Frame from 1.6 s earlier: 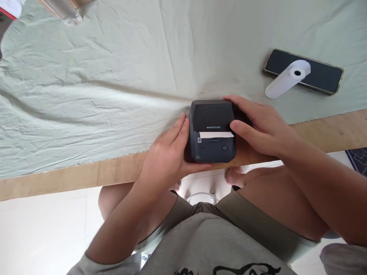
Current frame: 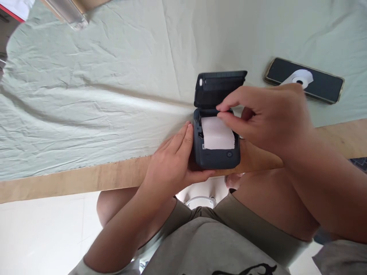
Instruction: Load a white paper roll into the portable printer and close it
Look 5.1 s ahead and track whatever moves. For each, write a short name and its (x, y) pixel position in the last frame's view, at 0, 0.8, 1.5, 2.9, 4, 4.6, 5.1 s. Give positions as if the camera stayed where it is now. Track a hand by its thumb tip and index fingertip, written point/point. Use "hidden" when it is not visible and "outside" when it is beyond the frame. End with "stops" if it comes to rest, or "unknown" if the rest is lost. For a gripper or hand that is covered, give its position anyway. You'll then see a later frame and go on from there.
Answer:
thin white paper roll with wide black core: (217, 131) (293, 88) (255, 109) stops
thicker white paper roll with small core: (298, 79) (298, 79) (298, 79) (289, 90) (292, 128) (217, 161) (228, 189)
left hand: (212, 169)/(196, 121) (211, 167)/(197, 122) (206, 169)/(191, 123) (203, 174)/(194, 132) (210, 163)/(212, 141) (241, 186)/(217, 134) (262, 231)/(239, 151)
right hand: (222, 110)/(225, 116) (267, 96)/(263, 96) (250, 120)/(252, 103) (264, 92)/(275, 74) (257, 141)/(254, 117) (234, 169)/(232, 176) unknown

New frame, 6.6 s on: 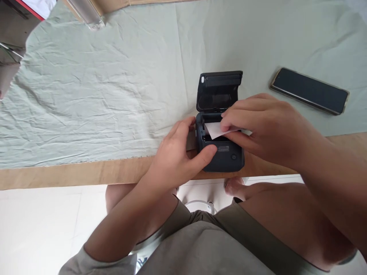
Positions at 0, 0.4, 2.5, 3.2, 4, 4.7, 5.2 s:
dark portable printer with hinged lid: (220, 142) (217, 139) (221, 134) (214, 137) stops
thicker white paper roll with small core: (219, 130) (218, 136) (221, 162) (212, 155) (218, 145) (214, 131) (331, 65)
left hand: (212, 144)/(198, 119) (211, 141)/(199, 117) (190, 131)/(192, 105) (197, 116)/(202, 125) (200, 146)/(203, 125) (199, 146)/(198, 125) (199, 145)/(203, 126)
right hand: (228, 124)/(231, 136) (232, 144)/(230, 147) (225, 145)/(224, 120) (217, 141)/(220, 123) (225, 141)/(226, 112) (223, 128)/(221, 129) (300, 63)/(298, 47)

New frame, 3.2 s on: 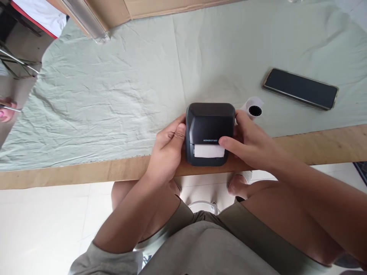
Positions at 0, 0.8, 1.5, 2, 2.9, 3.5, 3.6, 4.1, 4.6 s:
thin white paper roll with wide black core: (252, 109) (252, 109) (252, 109) (252, 109) (252, 109) (239, 120) (238, 120) (238, 122) (252, 116)
thicker white paper roll with small core: (209, 151) (215, 142) (211, 130) (308, 65) (275, 102) stops
left hand: (192, 115)/(198, 124) (196, 142)/(200, 123) stops
right hand: (212, 138)/(216, 122) (220, 138)/(221, 112) (218, 127)/(217, 127) (277, 65)/(277, 51) (263, 107)/(272, 94) (232, 130)/(225, 116) (235, 129)/(226, 115) (234, 131)/(225, 114) (248, 121)/(245, 98)

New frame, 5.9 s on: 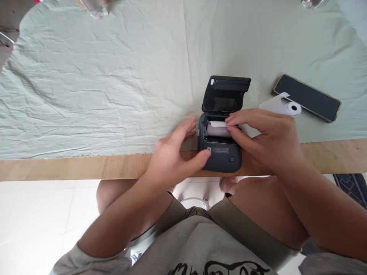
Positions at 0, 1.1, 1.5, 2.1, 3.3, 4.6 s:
thin white paper roll with wide black core: (219, 129) (224, 151) (224, 151) (224, 151) (224, 151) (293, 127)
left hand: (206, 152)/(199, 120) (210, 144)/(198, 113) (221, 153)/(211, 132) (217, 173)/(200, 128) (214, 162)/(199, 129) (211, 161)/(199, 130)
right hand: (230, 126)/(226, 132) (249, 119)/(237, 112) (228, 135)/(225, 128) (240, 139)/(230, 112) (249, 106)/(252, 108) (259, 126)/(267, 119)

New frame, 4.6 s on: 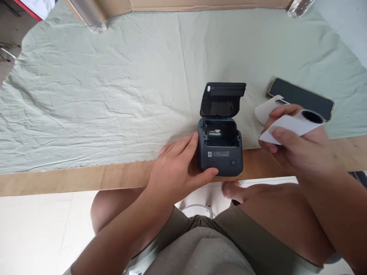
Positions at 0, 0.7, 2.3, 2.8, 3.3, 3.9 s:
thin white paper roll with wide black core: (292, 127) (249, 122) (254, 118) stops
thicker white paper roll with small core: (268, 109) (268, 109) (300, 103) (239, 128) (221, 127) (223, 143)
left hand: (213, 164)/(199, 134) (213, 164)/(198, 135) (211, 163)/(200, 133) (215, 164)/(197, 133) (217, 165)/(198, 135) (215, 146)/(207, 123)
right hand: (259, 127)/(266, 120) (243, 134)/(245, 115) (286, 108)/(308, 74) (230, 130)/(225, 124) (230, 123)/(220, 130) (232, 159)/(225, 154)

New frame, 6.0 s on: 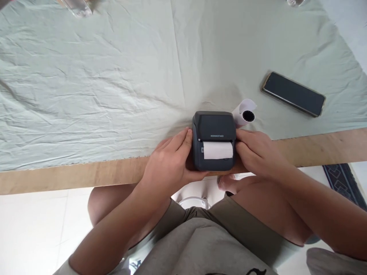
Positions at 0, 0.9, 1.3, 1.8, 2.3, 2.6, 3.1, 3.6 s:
thin white paper roll with wide black core: (244, 115) (244, 115) (244, 115) (244, 115) (244, 115) (244, 115) (242, 116) (242, 123)
thicker white paper roll with small core: (218, 150) (218, 150) (217, 132) (295, 98) (270, 106) (272, 105) (277, 103) (277, 103)
right hand: (234, 141)/(236, 148) (226, 113)/(232, 121) (221, 131)/(221, 127) (273, 101)/(287, 100) (255, 114)/(263, 102) (258, 115)/(269, 92) (238, 124)/(234, 114) (235, 133)/(230, 122)

